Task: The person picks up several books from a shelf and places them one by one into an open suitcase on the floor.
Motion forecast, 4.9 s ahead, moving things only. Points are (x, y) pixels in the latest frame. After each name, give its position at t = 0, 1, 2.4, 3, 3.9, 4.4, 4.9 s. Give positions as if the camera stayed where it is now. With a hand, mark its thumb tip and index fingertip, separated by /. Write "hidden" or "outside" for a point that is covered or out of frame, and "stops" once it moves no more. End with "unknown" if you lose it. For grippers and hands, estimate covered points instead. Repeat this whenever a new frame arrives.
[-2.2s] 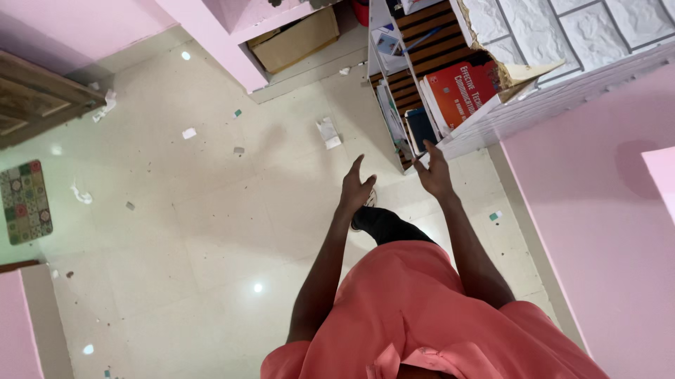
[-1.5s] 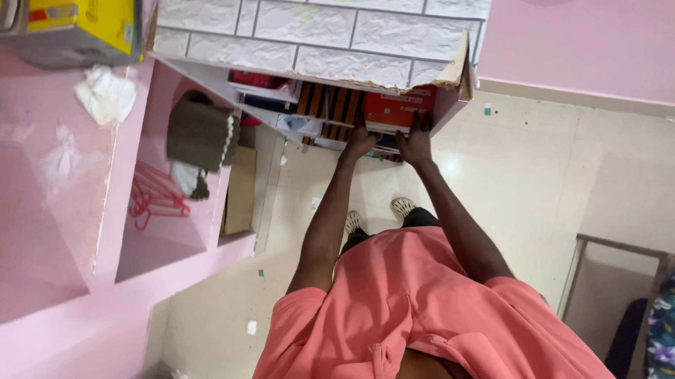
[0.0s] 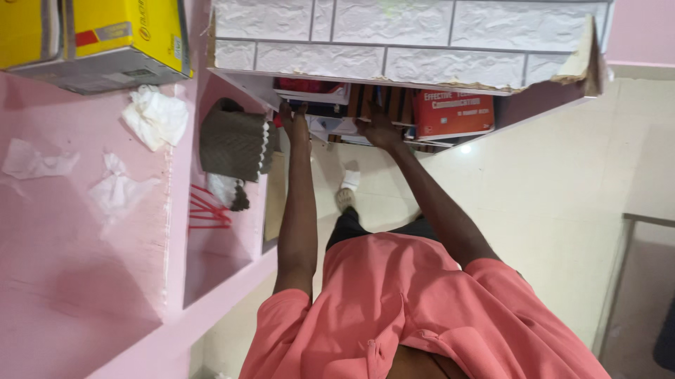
purple Probability and Statistics textbook: (309, 85) (309, 88) (336, 109) (411, 202) (616, 223) outside outside
purple Probability and Statistics textbook: hidden (307, 99) hidden (371, 177) (614, 171) outside outside
left hand: (305, 100)/(279, 95) (295, 100)/(279, 84) (300, 136)/(299, 117) (374, 185)/(377, 174) (605, 176)/(609, 174) outside outside
right hand: (353, 120)/(367, 95) (345, 106)/(335, 90) (356, 135)/(363, 115) (430, 218)/(444, 198) (672, 256)/(661, 243) outside outside

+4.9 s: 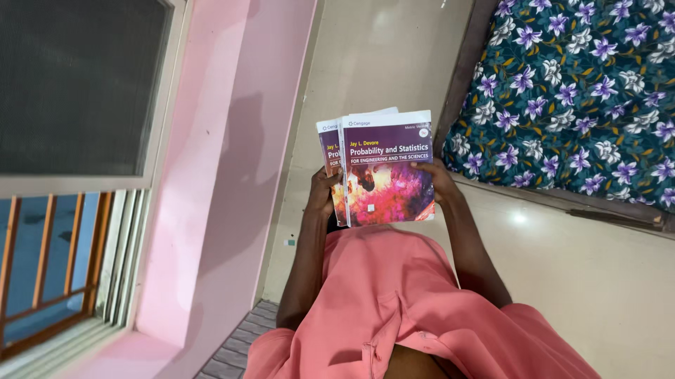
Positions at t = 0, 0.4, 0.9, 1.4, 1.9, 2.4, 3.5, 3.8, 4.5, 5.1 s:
purple Probability and Statistics textbook: (388, 168) (392, 48) outside outside outside outside outside outside outside outside
purple Probability and Statistics textbook: (333, 172) (319, 24) outside outside outside outside outside outside outside outside
left hand: (343, 168)/(343, 160) (310, 26)/(308, 16) outside outside outside outside outside outside outside outside
right hand: (413, 165)/(407, 157) (416, 31)/(412, 28) outside outside outside outside outside outside outside outside

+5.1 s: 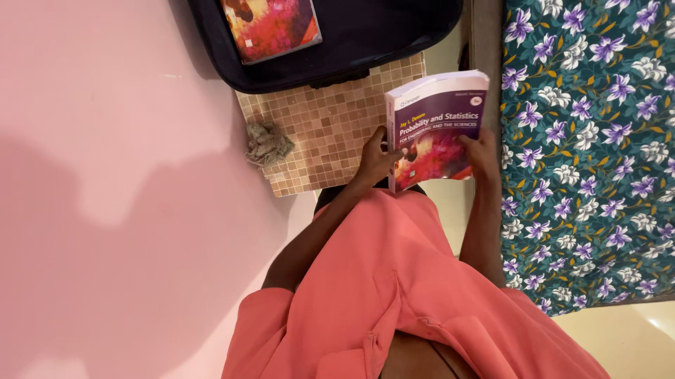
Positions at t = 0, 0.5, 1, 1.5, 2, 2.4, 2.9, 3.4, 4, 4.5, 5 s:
purple Probability and Statistics textbook: (436, 132) outside outside outside outside outside outside hidden hidden hidden hidden
left hand: (405, 149)/(397, 128) (353, 3)/outside outside (361, 12)/outside (373, 82)/(366, 62) (380, 175)/(389, 148) (461, 247)/(479, 234) (494, 343)/(502, 341) outside outside outside
right hand: (457, 138)/(456, 128) outside outside outside (382, 61)/(389, 50) (406, 169)/(416, 150) (466, 266)/(477, 264) (459, 361)/(455, 364) outside outside outside

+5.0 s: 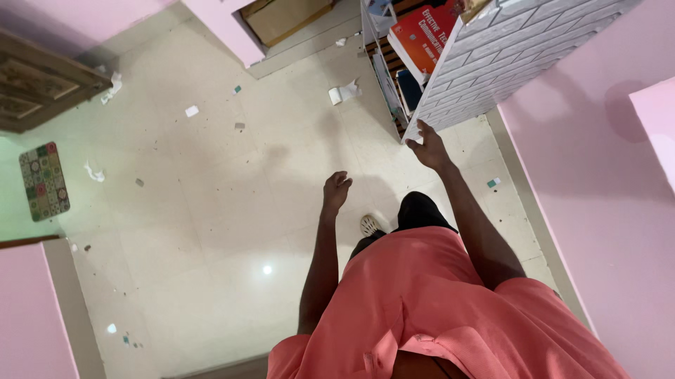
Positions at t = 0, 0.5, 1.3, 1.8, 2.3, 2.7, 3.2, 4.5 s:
red Effective Technical Communication book: (429, 32) (429, 32) (418, 27) (369, 102) (447, 245) (520, 366) outside outside
left hand: (352, 177)/(346, 170) (377, 57)/(374, 40) (400, 22)/(406, 18) (332, 89)/(350, 94) (429, 213)/(434, 220) (511, 327)/(518, 331) outside outside
right hand: (407, 140)/(420, 120) (390, 83)/(414, 66) (396, 52)/(421, 51) (378, 121)/(392, 135) (431, 263)/(452, 273) (493, 374)/outside outside outside

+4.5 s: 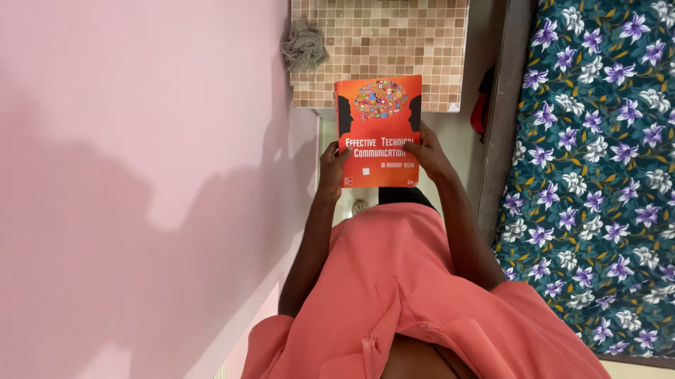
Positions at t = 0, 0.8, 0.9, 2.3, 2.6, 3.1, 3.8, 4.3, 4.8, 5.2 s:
red Effective Technical Communication book: (379, 132) outside outside outside outside hidden hidden hidden hidden hidden
left hand: (351, 149)/(350, 142) outside outside (423, 48)/(435, 21) (445, 157)/(470, 144) (471, 294)/(492, 302) outside outside outside outside
right hand: (404, 146)/(403, 120) outside outside (436, 38)/(452, 21) (458, 154)/(476, 143) (475, 298)/(489, 309) outside outside outside outside

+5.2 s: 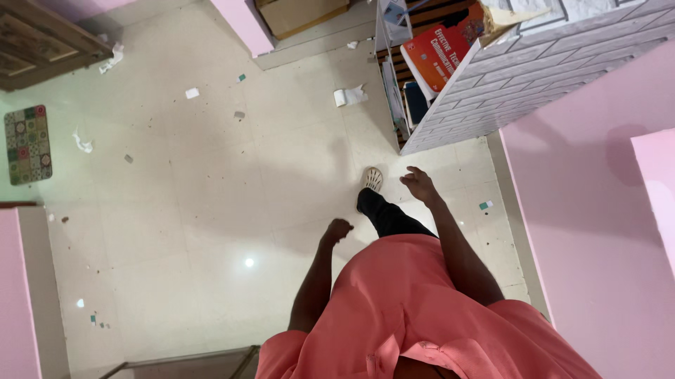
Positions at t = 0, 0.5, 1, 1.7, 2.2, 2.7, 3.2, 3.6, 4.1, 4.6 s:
red Effective Technical Communication book: (443, 51) (443, 51) (433, 57) (393, 140) (462, 289) outside outside outside outside outside
left hand: (358, 227)/(353, 233) (404, 65)/(394, 58) (403, 50)/(409, 49) (364, 124)/(368, 132) (433, 250)/(453, 258) outside outside outside outside outside
right hand: (396, 175)/(403, 163) (416, 95)/(429, 100) (425, 87)/(413, 99) (392, 167)/(394, 166) (436, 303)/(437, 308) outside outside outside outside outside

